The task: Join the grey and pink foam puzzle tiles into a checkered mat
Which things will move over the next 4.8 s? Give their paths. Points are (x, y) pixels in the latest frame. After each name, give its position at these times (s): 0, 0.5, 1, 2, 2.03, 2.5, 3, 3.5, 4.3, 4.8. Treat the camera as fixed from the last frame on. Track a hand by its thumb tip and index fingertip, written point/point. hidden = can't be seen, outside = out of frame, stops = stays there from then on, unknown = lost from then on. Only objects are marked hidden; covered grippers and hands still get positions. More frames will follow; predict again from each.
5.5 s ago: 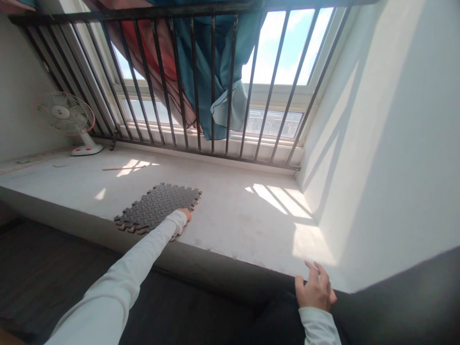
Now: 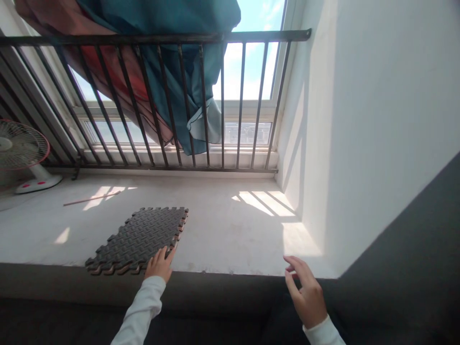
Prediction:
grey foam puzzle tile: (142, 237) (142, 237) (144, 236) (227, 245) (226, 244) (235, 246) (280, 244) (282, 246) (280, 242) (279, 242)
left hand: (167, 265)/(175, 249) (163, 257)/(171, 248) (164, 249)/(169, 243) (206, 287)/(215, 258) (201, 286)/(210, 258) unknown
right hand: (290, 270)/(287, 258) (274, 284)/(267, 275) (275, 288)/(267, 278) (272, 295)/(265, 278) (270, 296)/(264, 275) (262, 275)/(261, 268) unknown

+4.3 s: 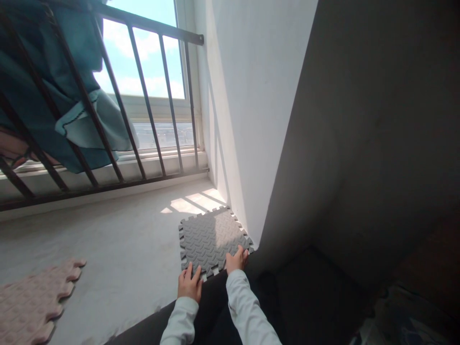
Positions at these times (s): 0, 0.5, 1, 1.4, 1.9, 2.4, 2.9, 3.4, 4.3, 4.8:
pink foam puzzle tile: (30, 303) (30, 303) (30, 303) outside (106, 284) (138, 275) (142, 271) (141, 272) (139, 275) (137, 276)
left hand: (197, 279)/(200, 268) (198, 277)/(201, 267) (122, 314)/(129, 289) outside/(44, 344) (157, 278)/(161, 264) (187, 275)/(189, 264) (191, 274)/(192, 261) (187, 275)/(188, 273) (184, 268)/(187, 256) (186, 264)/(187, 253)
right hand: (231, 256)/(239, 246) (230, 256)/(238, 248) (222, 262)/(232, 252) (223, 258)/(231, 251) (224, 260)/(232, 250) stops

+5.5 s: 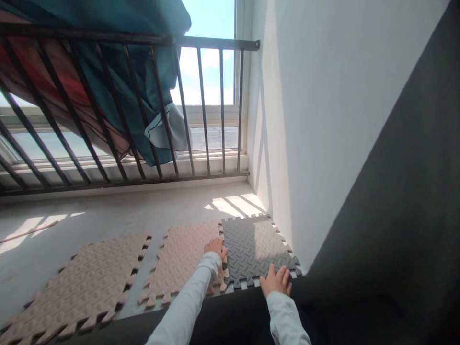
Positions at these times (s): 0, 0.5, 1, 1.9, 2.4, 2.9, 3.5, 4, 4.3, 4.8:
left hand: (226, 250)/(223, 242) (224, 244)/(224, 236) (224, 240)/(223, 230) (222, 242)/(219, 229) (192, 291)/(186, 274) (189, 287)/(184, 273) (173, 288)/(164, 276) (171, 293)/(166, 277) (168, 294)/(165, 278) (166, 296)/(166, 280)
right hand: (265, 277)/(273, 266) (264, 277)/(273, 268) (265, 278)/(272, 269) (266, 273)/(267, 268) (241, 283)/(240, 263) (225, 292)/(227, 274) (227, 288)/(227, 274) (244, 277)/(247, 266) (249, 280)/(251, 270) (250, 279)/(250, 269)

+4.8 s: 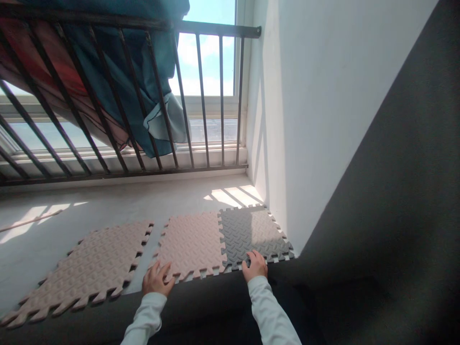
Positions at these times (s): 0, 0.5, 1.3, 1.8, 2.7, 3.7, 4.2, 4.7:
pink foam puzzle tile: (89, 265) (89, 265) (89, 265) (89, 265) (89, 265) (95, 266) (145, 240) (212, 243)
left hand: (169, 276)/(168, 263) (168, 278)/(167, 265) (224, 265)/(226, 257) (223, 236)/(223, 234) (223, 224)/(223, 215) (123, 288)/(133, 271) (173, 240)/(176, 231) (224, 283)/(220, 253)
right hand: (247, 262)/(246, 253) (249, 262)/(248, 254) (228, 276)/(226, 258) (225, 272)/(225, 261) (227, 265)/(226, 265) (231, 269)/(227, 262) (230, 272)/(225, 261) unknown

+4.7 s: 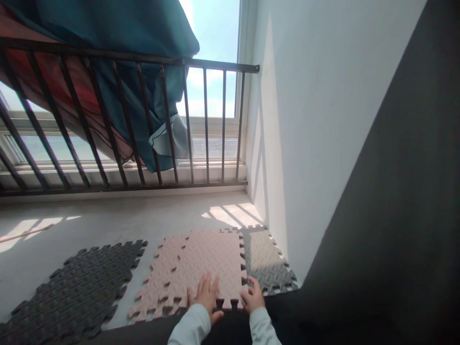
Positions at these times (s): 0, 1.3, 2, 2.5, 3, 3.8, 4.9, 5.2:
pink foam puzzle tile: (208, 267) (239, 226) (236, 222) (237, 215) stops
left hand: (219, 317)/(217, 280) (215, 246)/(217, 243) (214, 237)/(215, 238) (219, 228)/(219, 230) unknown

